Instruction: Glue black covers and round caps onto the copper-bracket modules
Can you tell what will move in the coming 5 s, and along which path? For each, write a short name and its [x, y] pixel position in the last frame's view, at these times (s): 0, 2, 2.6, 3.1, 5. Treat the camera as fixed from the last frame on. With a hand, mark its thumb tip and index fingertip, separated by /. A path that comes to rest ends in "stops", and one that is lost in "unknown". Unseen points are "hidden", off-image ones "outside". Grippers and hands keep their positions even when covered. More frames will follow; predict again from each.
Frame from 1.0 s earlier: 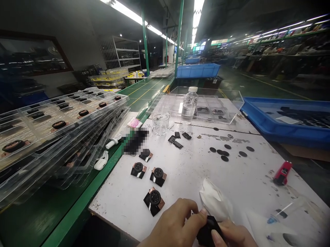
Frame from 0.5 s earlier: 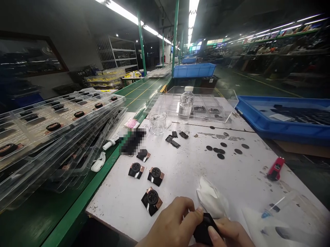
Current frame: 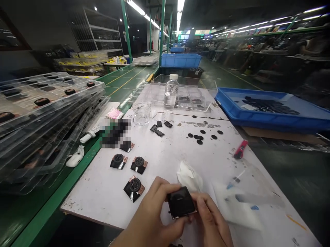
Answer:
large clear glue syringe with purple tip: [259, 199] [270, 224] [237, 211] [234, 209] hidden
left hand: [179, 214]/[183, 188] [182, 222]/[175, 194] stops
right hand: [200, 199]/[186, 201] outside [278, 200]/[246, 224] [270, 198]/[242, 222] [247, 179]/[247, 162]

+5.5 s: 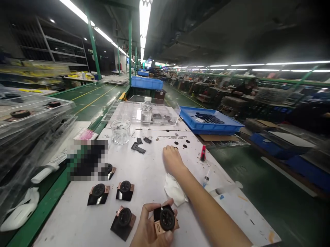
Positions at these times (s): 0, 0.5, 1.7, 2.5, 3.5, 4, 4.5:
black and copper module: [166, 219] [160, 209] [158, 202] [163, 206] [164, 207] [171, 217] [177, 221]
round black cap with copper trim: [169, 159] [167, 172] [160, 203] [164, 204] [163, 207] [168, 220] [174, 226]
left hand: [166, 231]/[161, 207] [164, 217]/[155, 202] [163, 209]/[145, 202] [168, 211]/[152, 204] [169, 212]/[153, 205] [176, 233]/[155, 211] [184, 241]/[160, 216]
right hand: [159, 156]/[162, 152] [168, 169]/[164, 167] [165, 199]/[167, 193] [167, 198]/[166, 199] [168, 199]/[168, 202] [182, 216]/[179, 211] [180, 223]/[177, 221]

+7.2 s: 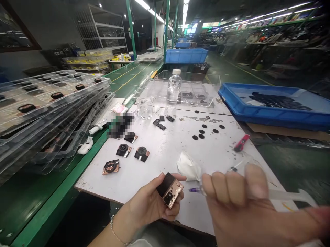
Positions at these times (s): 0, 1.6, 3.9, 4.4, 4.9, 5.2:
black and copper module: [170, 189] [175, 197] [175, 197] [174, 198] [151, 185] [142, 177]
large clear glue syringe with purple tip: [253, 193] hidden hidden [249, 185] stops
left hand: [164, 171]/[182, 180] [174, 180]/[194, 197] [173, 179]/[195, 189] [173, 179]/[193, 190] [152, 168]/[162, 183] [144, 164]/[151, 181]

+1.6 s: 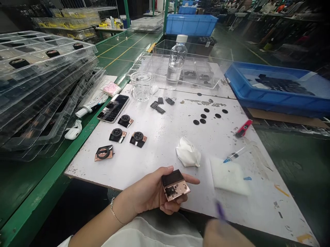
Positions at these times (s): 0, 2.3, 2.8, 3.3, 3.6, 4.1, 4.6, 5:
black and copper module: [175, 185] [176, 185] [174, 186] [151, 174] [141, 166] [143, 158] [154, 157] [160, 156]
black rectangular cover: [160, 110] [160, 110] [160, 110] [160, 110] [160, 106] [157, 129] [159, 159] [162, 161]
left hand: [173, 166]/[195, 184] [173, 166]/[195, 175] [172, 166]/[193, 177] [150, 155]/[161, 170] [141, 150]/[149, 169] [140, 143]/[150, 159] [150, 142]/[160, 158] [155, 141]/[164, 156]

